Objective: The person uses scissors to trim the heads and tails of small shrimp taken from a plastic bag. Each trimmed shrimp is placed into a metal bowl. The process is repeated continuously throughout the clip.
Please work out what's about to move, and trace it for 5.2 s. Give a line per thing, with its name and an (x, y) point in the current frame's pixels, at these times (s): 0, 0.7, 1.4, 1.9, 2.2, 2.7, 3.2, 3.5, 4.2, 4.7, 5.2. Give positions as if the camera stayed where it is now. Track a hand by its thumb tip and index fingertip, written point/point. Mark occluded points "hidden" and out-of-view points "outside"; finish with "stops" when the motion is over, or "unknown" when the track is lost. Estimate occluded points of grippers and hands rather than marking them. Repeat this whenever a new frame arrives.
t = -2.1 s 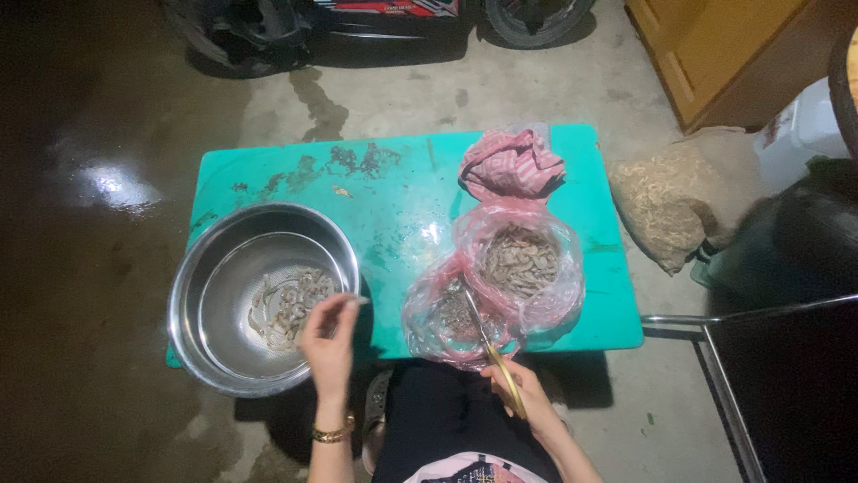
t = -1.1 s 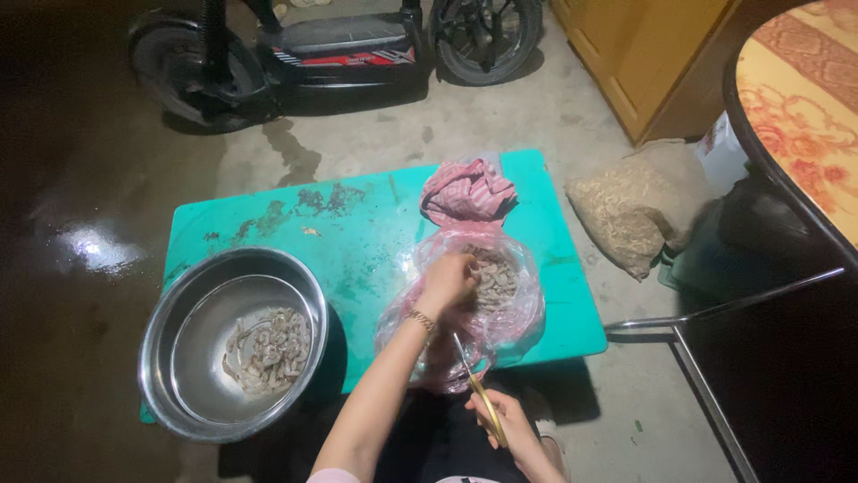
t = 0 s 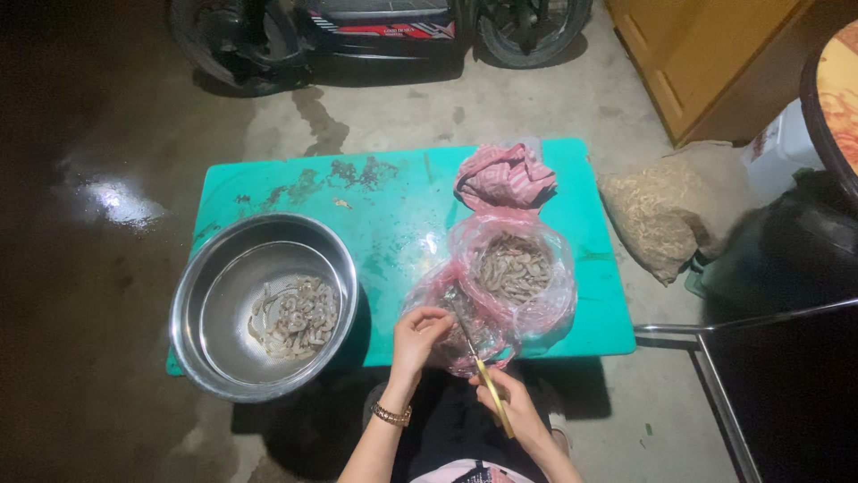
gold-handled scissors: (481, 366) (488, 359) (494, 374) (497, 374) (491, 376) (481, 365) (482, 363) (488, 356) (493, 369) stops
small gray shrimp: (452, 318) (406, 311) hidden hidden hidden hidden hidden hidden hidden hidden hidden
small gray shrimp: hidden hidden hidden hidden (461, 276) (451, 318) (453, 319) (426, 308) hidden hidden hidden
left hand: (448, 320)/(447, 316) (396, 313)/(396, 304) (526, 282)/(528, 272) (523, 270)/(528, 263) (458, 286)/(458, 275) (443, 321)/(442, 313) (447, 320)/(448, 313) (418, 313)/(420, 304) (494, 288)/(499, 278) (516, 264)/(519, 254) (494, 256)/(491, 242)
right hand: (477, 392)/(473, 384) (492, 379)/(481, 384) (493, 387)/(483, 395) (498, 394)/(487, 400) (495, 400)/(482, 397) (480, 393)/(474, 384) (482, 381)/(477, 390) (492, 375)/(481, 382) (494, 383)/(485, 393) stops

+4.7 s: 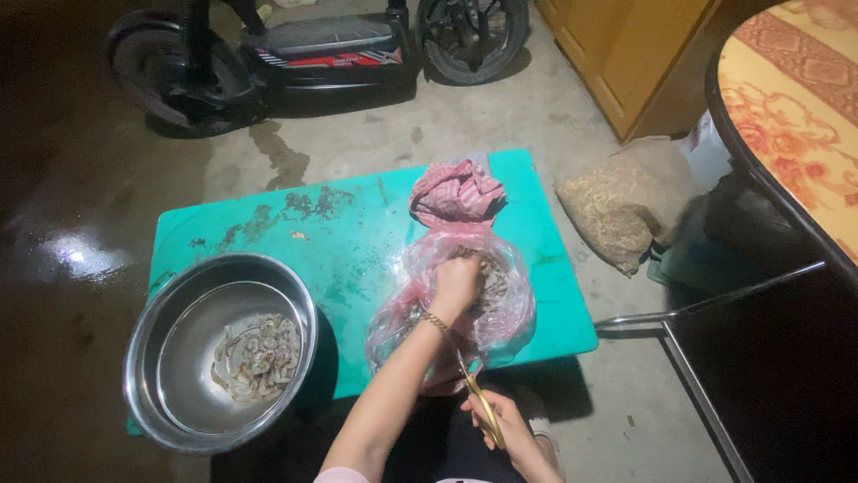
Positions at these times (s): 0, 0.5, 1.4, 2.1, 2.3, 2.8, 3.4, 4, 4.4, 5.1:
gold-handled scissors: (472, 384) (469, 379) (469, 374) (458, 374) (457, 375) (463, 387) (466, 385) (451, 381) stops
small gray shrimp: hidden (457, 262) (438, 325) (369, 332) hidden hidden hidden hidden hidden hidden
small gray shrimp: hidden hidden hidden hidden hidden hidden (459, 268) (418, 337) (415, 338) hidden
left hand: (476, 275)/(478, 265) (453, 270)/(449, 257) (427, 330)/(433, 321) (360, 340)/(360, 328) (299, 334)/(289, 315) (460, 283)/(453, 280) (458, 275)/(454, 267) (411, 339)/(412, 334) (409, 338)/(411, 334) (351, 317)/(344, 301)
right hand: (474, 401)/(467, 411) (473, 397)/(464, 408) (475, 398)/(461, 393) (463, 393)/(455, 401) (461, 396)/(455, 402) (464, 406)/(459, 414) (467, 404)/(459, 411) (451, 410)/(447, 402) (455, 397)/(453, 406) (453, 402)/(458, 403)

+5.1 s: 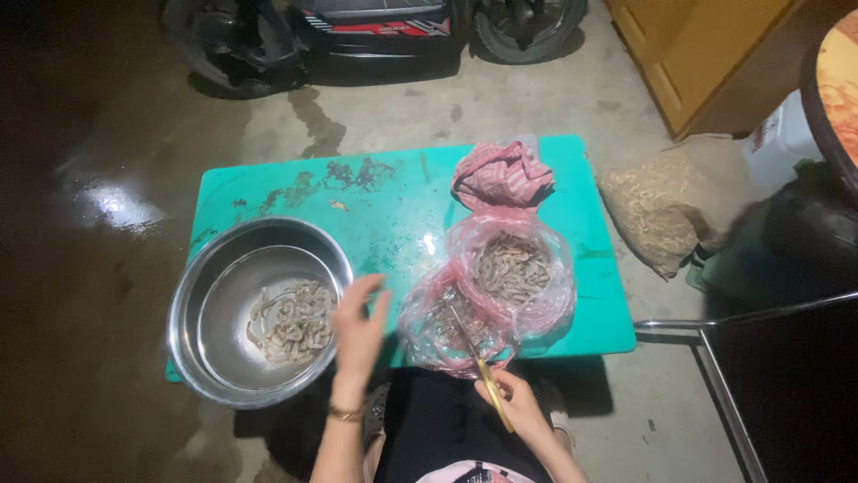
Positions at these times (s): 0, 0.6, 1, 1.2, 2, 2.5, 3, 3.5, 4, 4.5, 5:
gold-handled scissors: (483, 366) (485, 375) (487, 370) (490, 369) (476, 366) (481, 359) (481, 362) (480, 352) (467, 347) (484, 367) (532, 346)
small gray shrimp: hidden hidden (499, 259) (492, 249) (452, 320) (407, 312) hidden hidden hidden hidden hidden
left hand: (388, 294)/(383, 278) (491, 277)/(497, 273) (494, 264)/(494, 255) (488, 255)/(486, 246) (446, 325)/(448, 318) (401, 320)/(401, 309) (361, 330)/(359, 317) (423, 333)/(419, 309) (444, 332)/(443, 338) (426, 308)/(427, 311) (437, 317)/(438, 299)
right hand: (478, 389)/(483, 391) (480, 395)/(488, 405) (484, 392)/(488, 403) (491, 393)/(488, 401) (481, 385)/(468, 386) (490, 379)/(476, 388) (471, 385)/(497, 355) (480, 378)/(501, 359) (465, 373)/(484, 353) (485, 395)/(505, 369) (529, 357)/(537, 370)

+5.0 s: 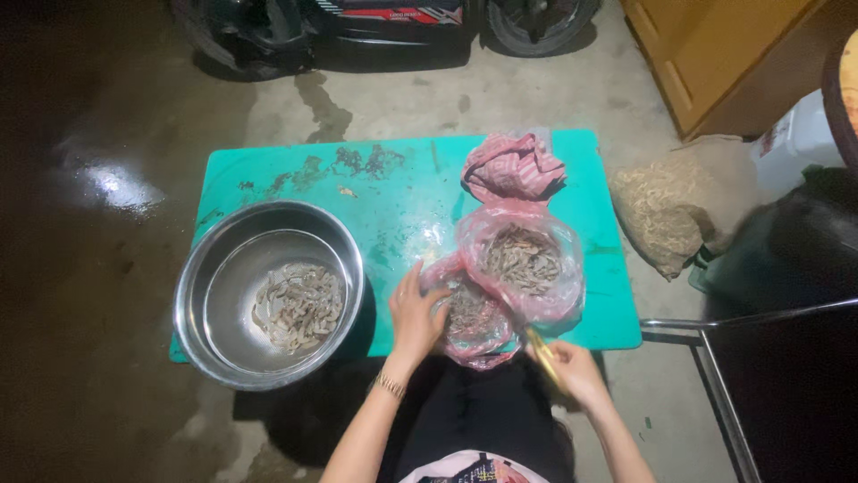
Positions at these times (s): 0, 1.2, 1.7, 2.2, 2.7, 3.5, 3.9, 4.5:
gold-handled scissors: (535, 341) (523, 367) (520, 388) (515, 378) (485, 380) (478, 362) (492, 359) (489, 367)
small gray shrimp: hidden hidden hidden (508, 247) (443, 319) (442, 322) (381, 309) hidden
left hand: (443, 307)/(444, 290) (451, 289)/(451, 273) (515, 248)/(515, 249) (506, 254)/(501, 247) (432, 321)/(433, 313) (434, 322)/(436, 314) (374, 319)/(372, 304) (476, 275)/(481, 267)
right hand: (531, 351)/(539, 364) (521, 395)/(539, 395) (518, 417)/(533, 421) (510, 406)/(522, 409) (485, 408)/(486, 400) (479, 380)/(486, 392) (492, 375)/(494, 383) (487, 387)/(496, 392)

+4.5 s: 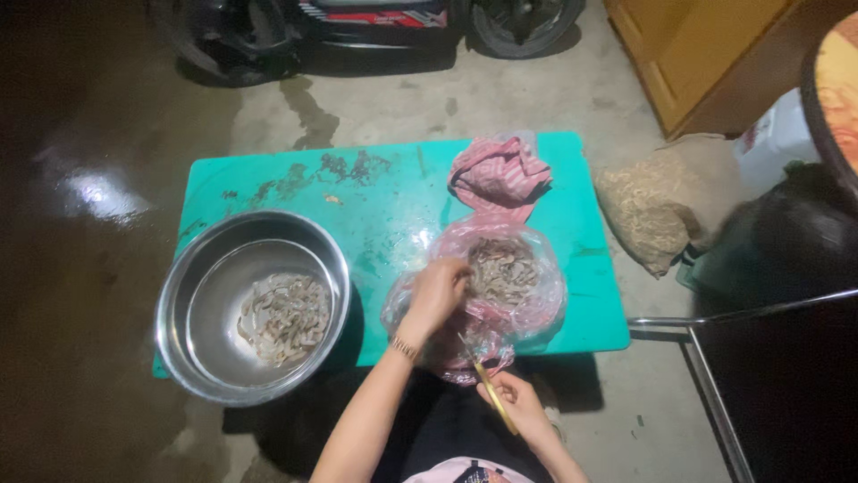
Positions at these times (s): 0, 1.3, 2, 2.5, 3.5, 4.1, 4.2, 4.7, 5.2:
small gray shrimp: hidden (470, 244) (434, 332) (435, 335) hidden hidden hidden hidden hidden
small gray shrimp: hidden hidden hidden hidden hidden (476, 274) (474, 263) (445, 320) (437, 333)
left hand: (465, 279)/(470, 271) (466, 252)/(464, 243) (429, 335)/(426, 326) (430, 336)/(426, 332) (473, 284)/(476, 275) (476, 281)/(472, 275) (473, 270)/(470, 260) (438, 326)/(439, 317) (432, 337)/(431, 329)
right hand: (480, 392)/(489, 397) (491, 391)/(494, 401) (472, 407)/(467, 399) (470, 396)/(467, 403) (480, 395)/(487, 403) (483, 399)/(490, 407) (486, 400)/(492, 409) (484, 408)/(479, 400) (472, 398)/(471, 405)

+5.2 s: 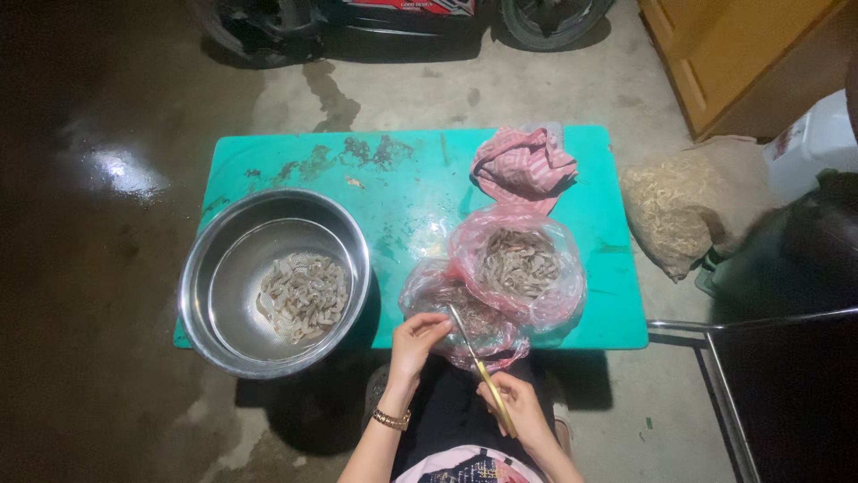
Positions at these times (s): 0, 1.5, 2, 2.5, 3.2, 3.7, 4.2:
gold-handled scissors: (481, 368) (500, 369) (511, 368) (483, 373) (489, 355) (485, 366) (487, 376)
small gray shrimp: hidden hidden (476, 268) (453, 322) (376, 297) hidden hidden
left hand: (446, 326)/(446, 318) (506, 254)/(520, 250) (470, 274)/(467, 265) (446, 326)/(446, 319) (372, 306)/(370, 296) (470, 273)/(472, 264) (501, 275)/(490, 264)
right hand: (483, 389)/(481, 395) (499, 391)/(504, 403) (514, 394)/(504, 387) (483, 394)/(476, 389) (494, 374)/(485, 379) (482, 388)/(487, 396) (483, 395)/(491, 404)

